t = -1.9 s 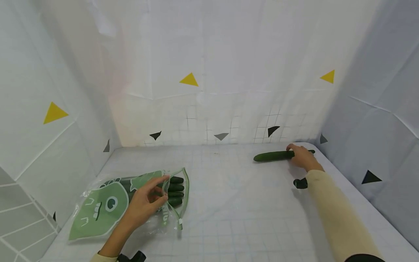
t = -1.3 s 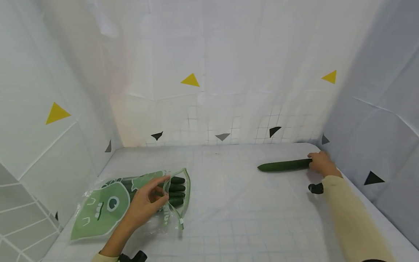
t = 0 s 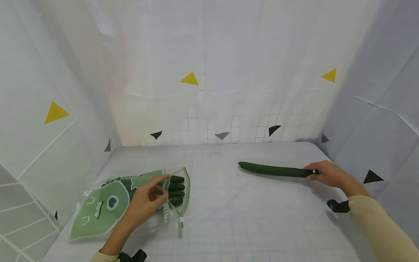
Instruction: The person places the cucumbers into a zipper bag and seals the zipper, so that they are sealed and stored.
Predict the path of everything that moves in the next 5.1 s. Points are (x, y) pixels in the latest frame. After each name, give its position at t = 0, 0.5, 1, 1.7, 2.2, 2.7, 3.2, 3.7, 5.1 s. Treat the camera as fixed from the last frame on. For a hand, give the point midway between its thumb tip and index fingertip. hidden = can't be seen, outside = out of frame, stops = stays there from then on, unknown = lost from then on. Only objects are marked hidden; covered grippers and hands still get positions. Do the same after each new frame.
long dark green cucumber: (277, 171) (262, 172) (247, 178) (216, 191) (204, 197) (192, 200) (182, 202) (172, 204) hidden
right hand: (309, 176) (294, 177) (280, 181) (254, 190) (240, 193) (228, 194) (217, 198) (204, 202) (176, 205)

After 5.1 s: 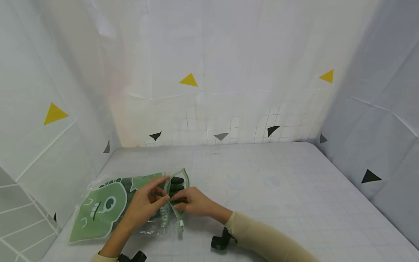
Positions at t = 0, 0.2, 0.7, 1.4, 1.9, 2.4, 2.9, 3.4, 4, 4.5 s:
left hand: (174, 187) (174, 187) (174, 188) (182, 197) (192, 213) (187, 217) (184, 226) (184, 232) (185, 242) (181, 238)
right hand: (175, 205) (173, 206) (182, 207) (189, 170) (188, 175) (190, 177) (188, 205) (189, 230) (187, 234) (187, 231)

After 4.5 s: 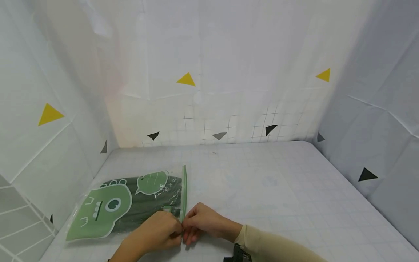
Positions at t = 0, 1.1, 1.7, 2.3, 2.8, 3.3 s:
right hand: (185, 230) (187, 210) (188, 201) (188, 191) (188, 182) (189, 174)

